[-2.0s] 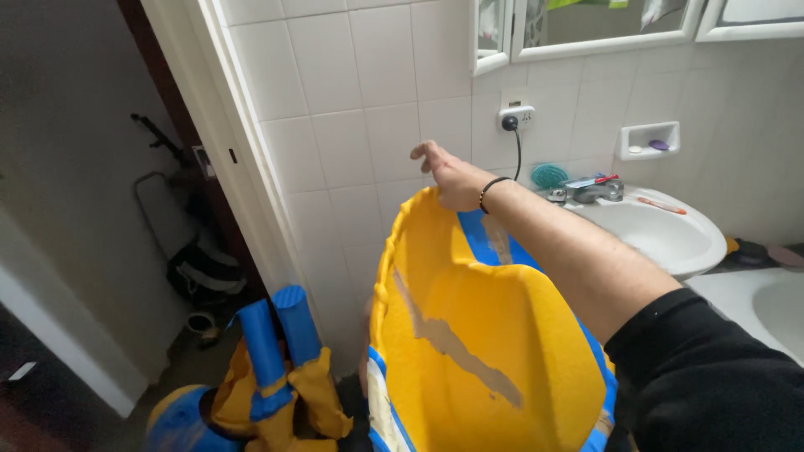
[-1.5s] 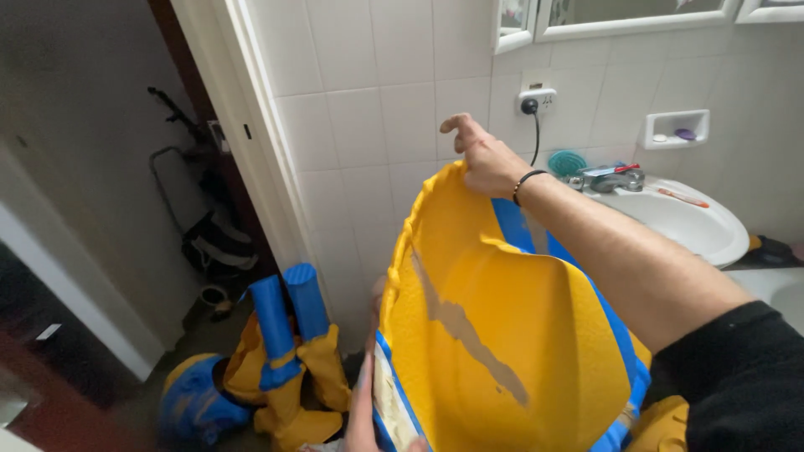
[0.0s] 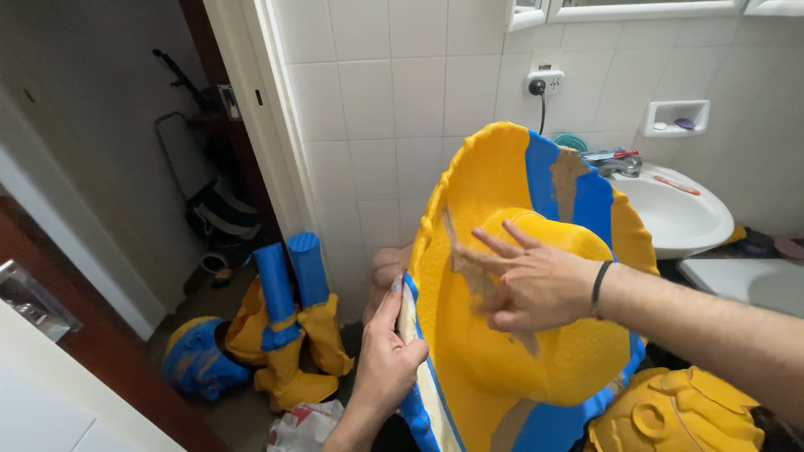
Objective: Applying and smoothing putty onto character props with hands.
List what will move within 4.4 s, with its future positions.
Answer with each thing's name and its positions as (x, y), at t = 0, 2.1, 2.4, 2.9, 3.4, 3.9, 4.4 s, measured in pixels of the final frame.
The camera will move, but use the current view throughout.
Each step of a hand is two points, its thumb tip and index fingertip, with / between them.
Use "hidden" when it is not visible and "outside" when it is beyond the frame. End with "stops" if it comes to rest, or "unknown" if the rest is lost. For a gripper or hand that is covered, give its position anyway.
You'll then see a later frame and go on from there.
yellow and blue cowboy-hat character head prop: (528, 299) hidden hidden hidden hidden (463, 311) (468, 312)
right hand: (497, 323)/(489, 312) outside outside outside outside/(568, 426) (532, 370)/(515, 350) (511, 387)/(497, 363)

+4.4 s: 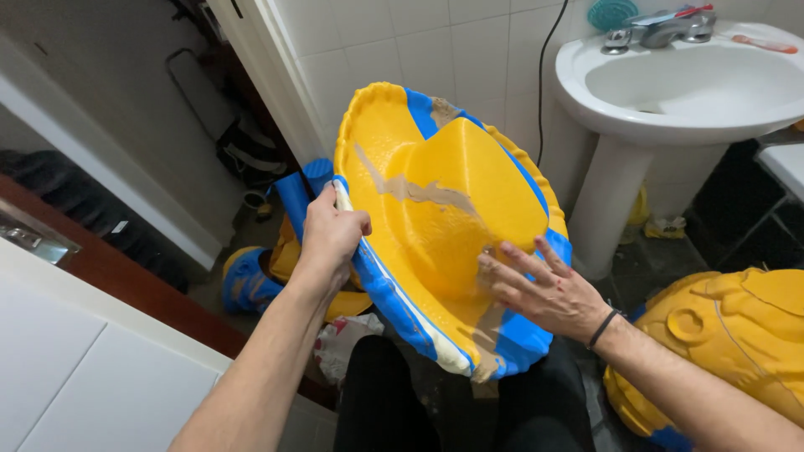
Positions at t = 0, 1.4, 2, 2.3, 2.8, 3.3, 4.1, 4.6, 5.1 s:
right hand: (502, 299)/(485, 277) (505, 298)/(478, 284) (503, 315)/(474, 303) (506, 314)/(468, 297) (524, 328)/(490, 316) (529, 269)/(501, 257) (532, 232)/(496, 226) (541, 228)/(516, 230) (520, 230)/(482, 209)

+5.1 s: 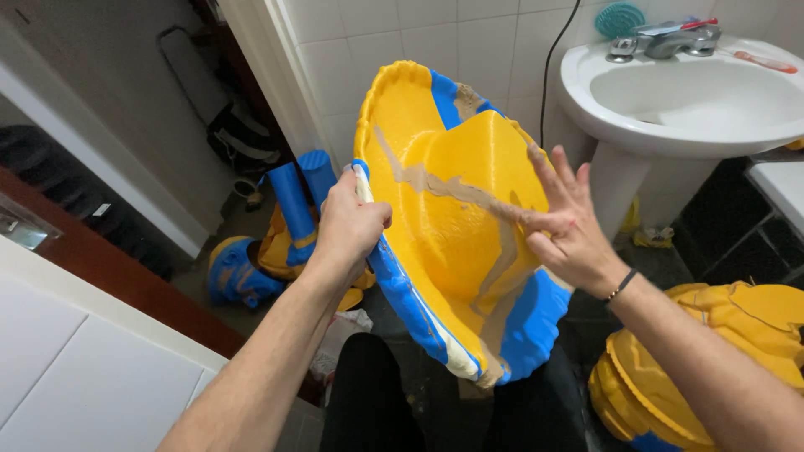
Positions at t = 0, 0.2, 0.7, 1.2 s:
right hand: (534, 237)/(496, 213) (544, 253)/(507, 226) (517, 271)/(505, 204) (539, 275)/(520, 233)

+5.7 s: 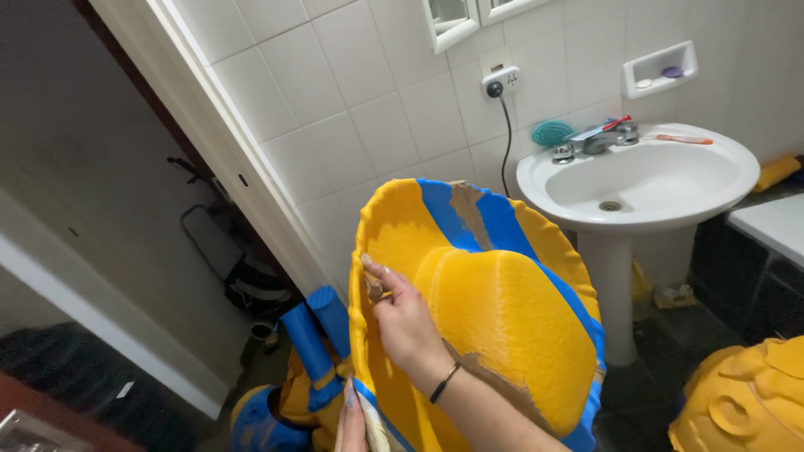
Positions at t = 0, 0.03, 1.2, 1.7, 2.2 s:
yellow and blue cowboy-hat character head prop: (477, 329) (478, 328) (496, 315) (489, 322) (466, 358)
left hand: (348, 433)/(360, 418) (348, 413)/(360, 401) (404, 379)/(418, 368) (439, 421)/(400, 366) (428, 451)/(370, 390)
right hand: (375, 309)/(361, 265) (380, 307)/(363, 264) (382, 292)/(358, 250) (404, 282)/(361, 230) (352, 392)/(384, 298)

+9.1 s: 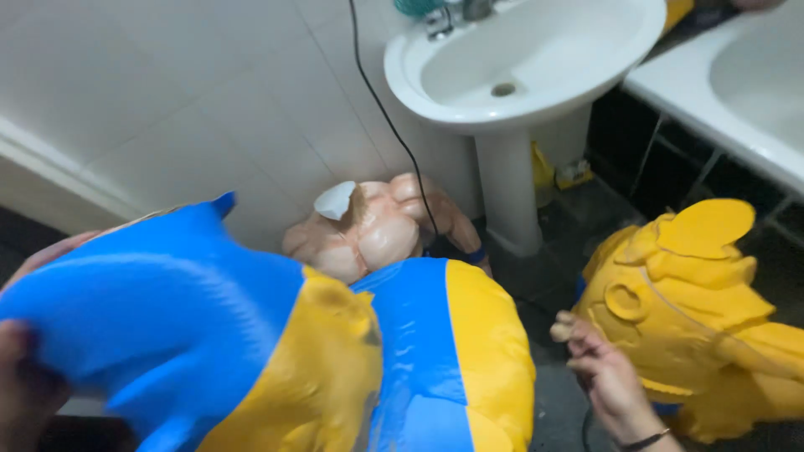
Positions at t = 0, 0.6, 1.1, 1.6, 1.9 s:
yellow and blue cowboy-hat character head prop: (339, 364) (305, 443) (317, 411) (295, 442) (300, 443)
left hand: outside/(41, 239) outside outside/(1, 350) outside outside
right hand: (574, 372)/(555, 337) (542, 290)/(504, 266) (561, 291)/(526, 270) (551, 272)/(519, 252) (570, 289)/(510, 266)

